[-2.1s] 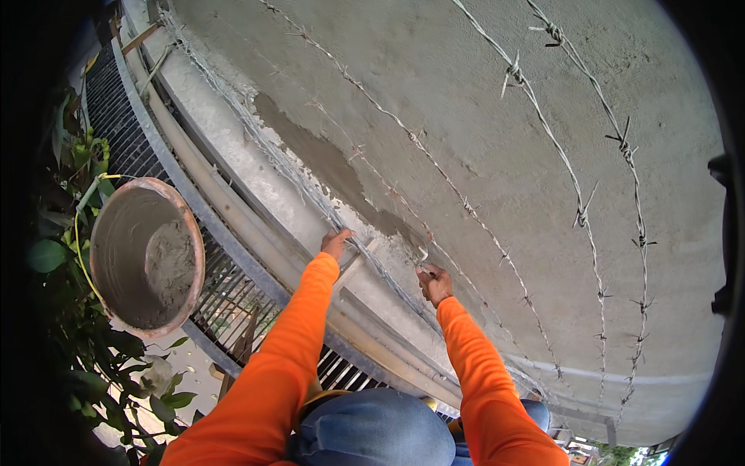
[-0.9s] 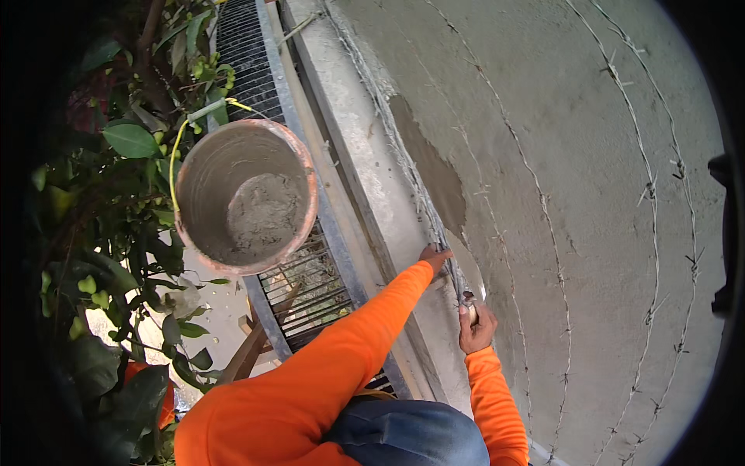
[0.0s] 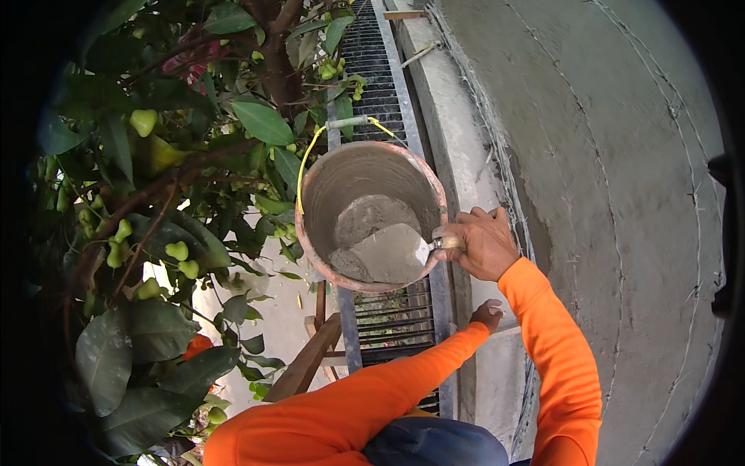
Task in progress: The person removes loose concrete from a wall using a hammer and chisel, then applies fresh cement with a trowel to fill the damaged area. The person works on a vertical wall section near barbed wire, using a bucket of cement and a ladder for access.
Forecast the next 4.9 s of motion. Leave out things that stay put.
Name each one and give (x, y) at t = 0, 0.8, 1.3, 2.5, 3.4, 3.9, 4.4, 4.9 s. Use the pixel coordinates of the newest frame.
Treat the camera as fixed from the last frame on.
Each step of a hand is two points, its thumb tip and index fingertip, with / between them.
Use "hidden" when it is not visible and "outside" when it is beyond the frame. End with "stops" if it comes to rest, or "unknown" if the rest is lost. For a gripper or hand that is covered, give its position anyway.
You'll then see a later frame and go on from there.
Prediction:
steel trowel with wooden handle: (402, 252) (537, 353) (534, 356) (549, 329) (545, 324) (535, 318) (534, 324) (535, 337)
bundle of gray wires: (519, 221) (541, 286) (522, 293) (516, 290) (518, 291) stops
left hand: (500, 313)/(498, 304) (539, 296)/(524, 292) (516, 299)/(510, 296) (515, 305)/(511, 302) (517, 306)/(511, 300) (519, 306)/(513, 301) (518, 306)/(509, 299) (513, 305)/(508, 300)
right hand: (443, 258)/(441, 238) (522, 373)/(531, 370) (527, 362)/(524, 365) (542, 340)/(536, 342) (538, 335)/(534, 337) (528, 327)/(528, 329) (526, 335)/(526, 335) (529, 348)/(526, 350)

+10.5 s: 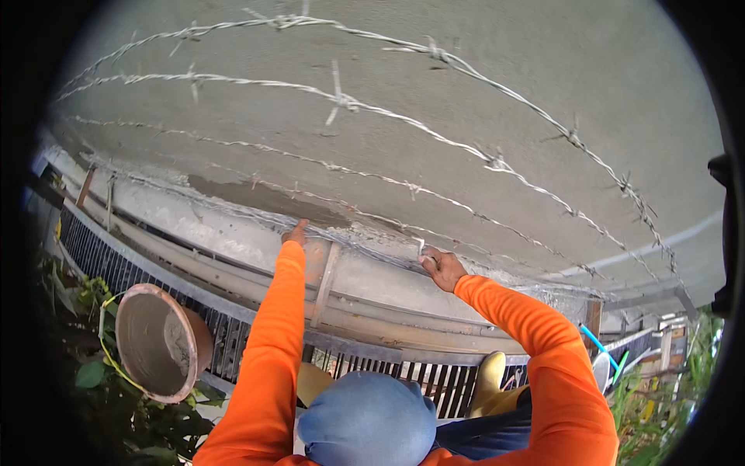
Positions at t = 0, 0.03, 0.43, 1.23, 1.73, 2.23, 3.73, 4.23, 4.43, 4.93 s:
steel trowel with wooden handle: (413, 242) (427, 250) (567, 341) (507, 374) (621, 385) (594, 371) (449, 295) (433, 311) (399, 335) (400, 359)
pink cement bucket with yellow handle: (162, 343) (162, 343) (162, 343) (162, 343) (162, 343) (162, 343) (187, 340) (301, 382) (308, 383) (353, 362)
red-handled pincers: hidden hidden (534, 391) (484, 389) (594, 397) (567, 396) hidden hidden hidden hidden
bundle of gray wires: (294, 227) (319, 226) (429, 321) stops
left hand: (308, 219)/(298, 232) (304, 217)/(297, 229) (279, 203)/(272, 214) (376, 266)/(363, 252) (349, 276)/(339, 267) (342, 275)/(340, 269) (213, 401)/(194, 396) (321, 443)/(292, 436) (277, 439)/(268, 418) (341, 396)/(315, 379)
right hand: (417, 261)/(421, 254) (428, 272)/(433, 265) (562, 377)/(568, 370) (500, 400)/(505, 394) (607, 414)/(611, 410) (584, 397)/(587, 390) (482, 327)/(480, 316) (464, 324)/(461, 314) (455, 334)/(449, 318) (447, 321)/(431, 326)

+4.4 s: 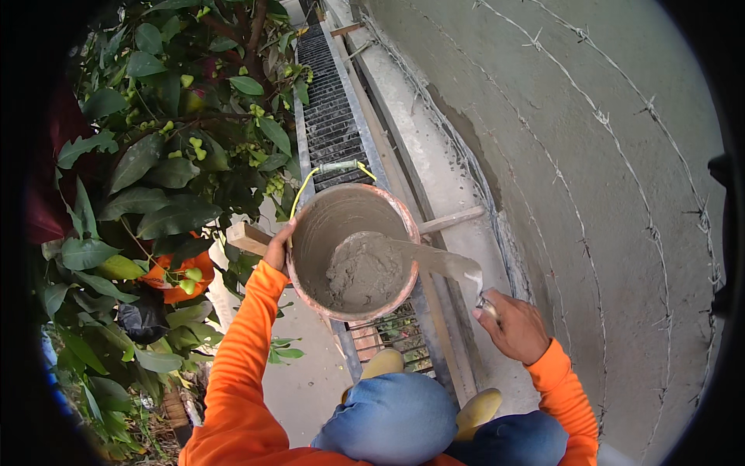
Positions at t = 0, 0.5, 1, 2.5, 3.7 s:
steel trowel with wooden handle: (452, 267) (428, 287) (414, 313) (523, 274) (520, 250)
pink cement bucket with yellow handle: (354, 252) (398, 266) (409, 268) (353, 253) (353, 253)
bundle of gray wires: (481, 189) (481, 189) (481, 189) (492, 247) (485, 251)
left hand: (295, 222)/(309, 216) (376, 228)/(377, 207) (384, 232)/(385, 210) (508, 281)/(505, 279) (502, 290)/(494, 286)
right hand: (481, 317)/(490, 306) (488, 305)/(474, 296) (444, 330)/(439, 313) (515, 305)/(525, 301) (514, 257)/(512, 259)

